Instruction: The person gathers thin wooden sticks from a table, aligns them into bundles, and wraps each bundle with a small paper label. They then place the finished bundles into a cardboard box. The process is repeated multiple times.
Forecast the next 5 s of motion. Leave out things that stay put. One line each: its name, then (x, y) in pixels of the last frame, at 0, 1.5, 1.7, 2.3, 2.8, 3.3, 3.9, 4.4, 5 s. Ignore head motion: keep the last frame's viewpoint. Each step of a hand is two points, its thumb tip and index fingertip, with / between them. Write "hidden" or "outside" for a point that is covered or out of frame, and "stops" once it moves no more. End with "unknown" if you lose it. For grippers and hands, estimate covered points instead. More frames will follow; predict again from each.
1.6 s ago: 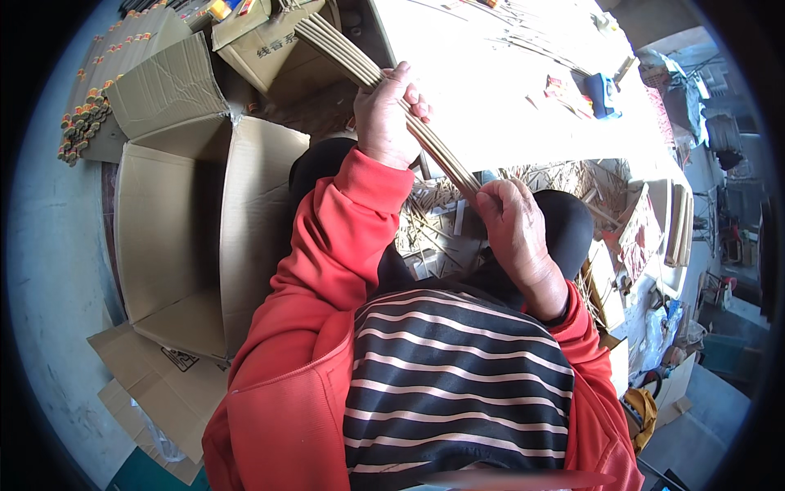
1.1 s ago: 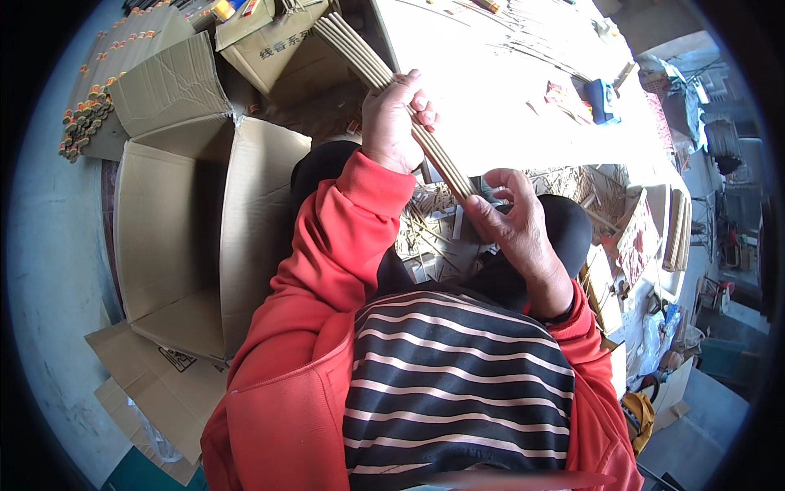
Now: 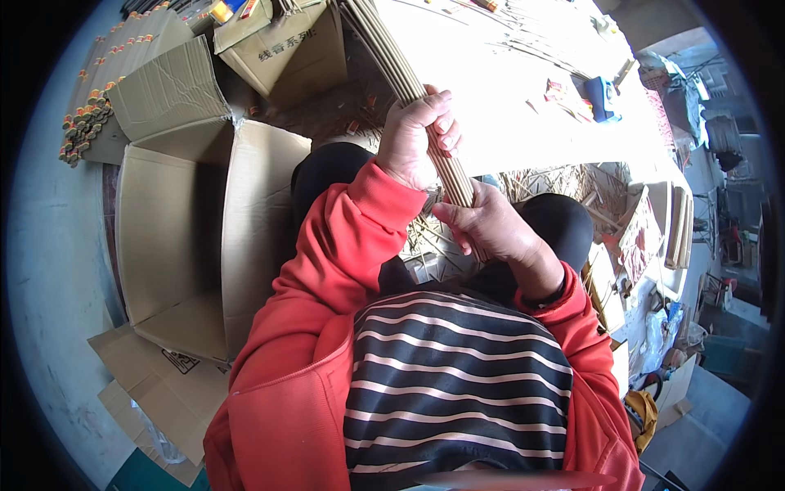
aligned bundle of thin wooden sticks: (429, 123) (412, 111) (416, 114) (416, 114) (390, 113) (399, 109) (409, 107) (406, 114) (427, 121)
pair of thin wooden sticks: hidden hidden hidden hidden (453, 104) (519, 78) (495, 69) (500, 79) (500, 79)
left hand: (446, 95)/(440, 102) (429, 80)/(422, 96) (431, 81)/(425, 99) (410, 74)/(420, 100) (376, 62)/(390, 88) (408, 79)/(403, 87) (415, 74)/(412, 85) (411, 65)/(407, 87) (433, 77)/(428, 98)
right hand: (435, 206)/(450, 209) (447, 190)/(468, 183) (450, 192)/(465, 188) (462, 181)/(473, 181) (521, 200)/(527, 195) (574, 140)/(582, 140) (525, 112)/(535, 108) (431, 196)/(443, 195) (435, 197)/(442, 197)

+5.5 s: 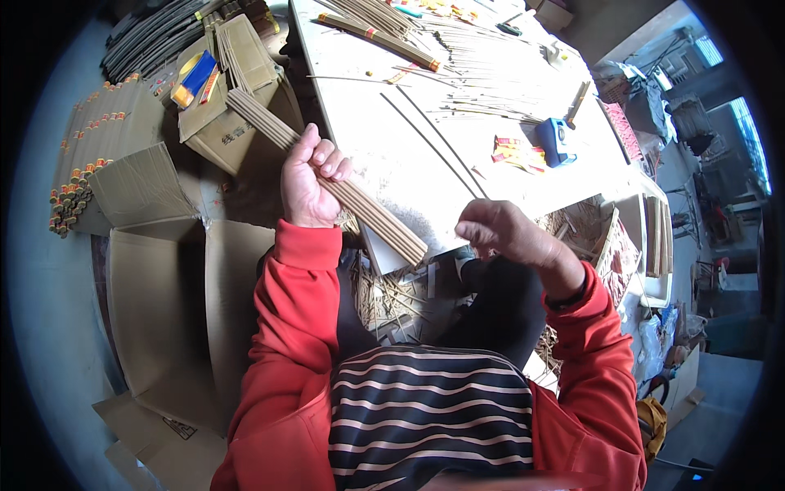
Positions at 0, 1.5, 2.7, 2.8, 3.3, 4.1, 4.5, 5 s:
aligned bundle of thin wooden sticks: (329, 174) (332, 162) (347, 169) (348, 171) (352, 173) (364, 178) (371, 180) (378, 182)
loose bunch of thin wooden sticks: (497, 83) (509, 85) (452, 145) (451, 150) (453, 149) (454, 140) stops
single thin wooden stick: hidden hidden hidden hidden hidden (406, 163) (386, 152) (375, 165)
left hand: (310, 127)/(310, 157) (330, 139)/(330, 140) (346, 135)/(340, 156) (347, 134)/(342, 156) (352, 136)/(347, 158) (354, 131)/(364, 155) (363, 137)/(382, 156) (364, 135)/(388, 144)
right hand: (461, 228)/(465, 231) (522, 75)/(519, 74) (436, 149)/(450, 131) (437, 153)/(452, 131) (454, 161)/(464, 155) (413, 178)/(413, 161) (390, 166)/(392, 153) (383, 174)/(383, 163)

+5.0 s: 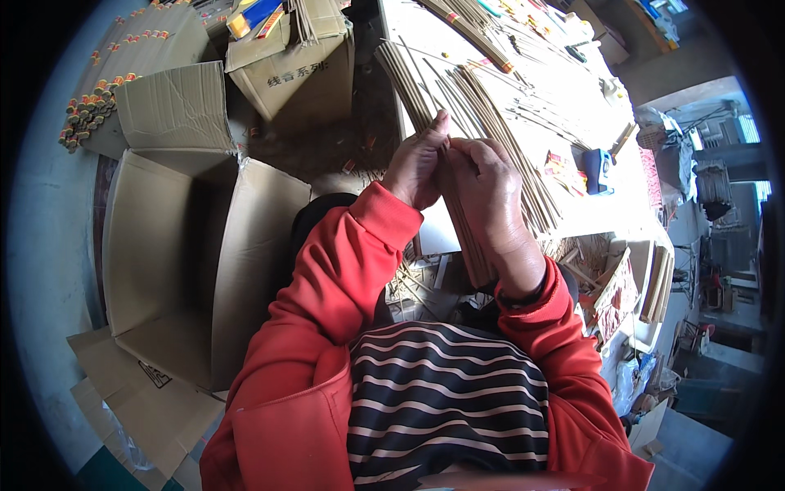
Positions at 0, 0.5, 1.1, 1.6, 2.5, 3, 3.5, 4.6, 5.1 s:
aligned bundle of thin wooden sticks: (442, 162) (412, 135) (485, 118) (426, 230) (455, 317) (432, 260) (401, 213) (402, 214) (462, 133)
left hand: (441, 113)/(460, 129) (415, 95)/(417, 119) (512, 152)/(496, 159) (453, 168)/(438, 197) (491, 261)/(464, 294) (449, 218)/(432, 247) (391, 161)/(400, 189) (393, 161)/(404, 187) (510, 144)/(486, 157)
right hand: (455, 156)/(456, 146) (498, 183)/(500, 172) (526, 243)/(530, 228) (446, 327)/(450, 314) (436, 377)/(443, 365) (426, 335)/(431, 332) (509, 208)/(515, 208) (440, 285)/(435, 260) (486, 274)/(487, 260)

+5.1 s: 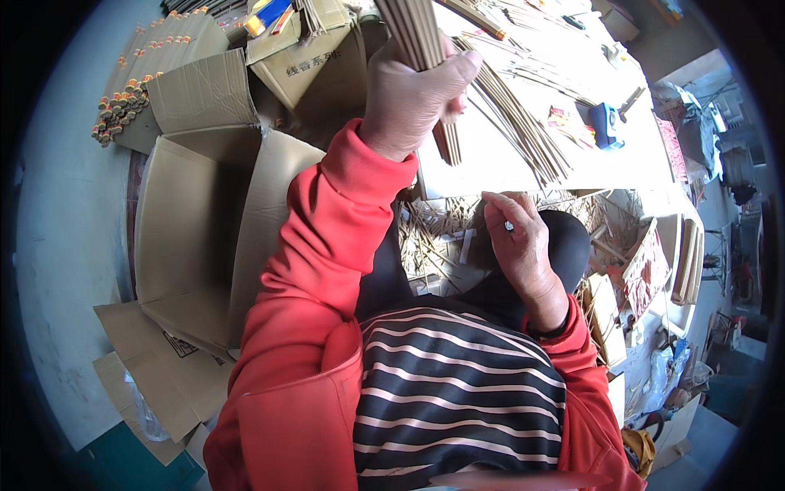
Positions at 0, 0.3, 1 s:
aligned bundle of thin wooden sticks: (427, 61) (490, 83) (422, 177)
left hand: (472, 65)/(453, 78) (505, 106)/(495, 105) (417, 90)/(409, 114)
right hand: (488, 211)/(488, 195) (501, 215)/(503, 199) (436, 274)/(441, 269)

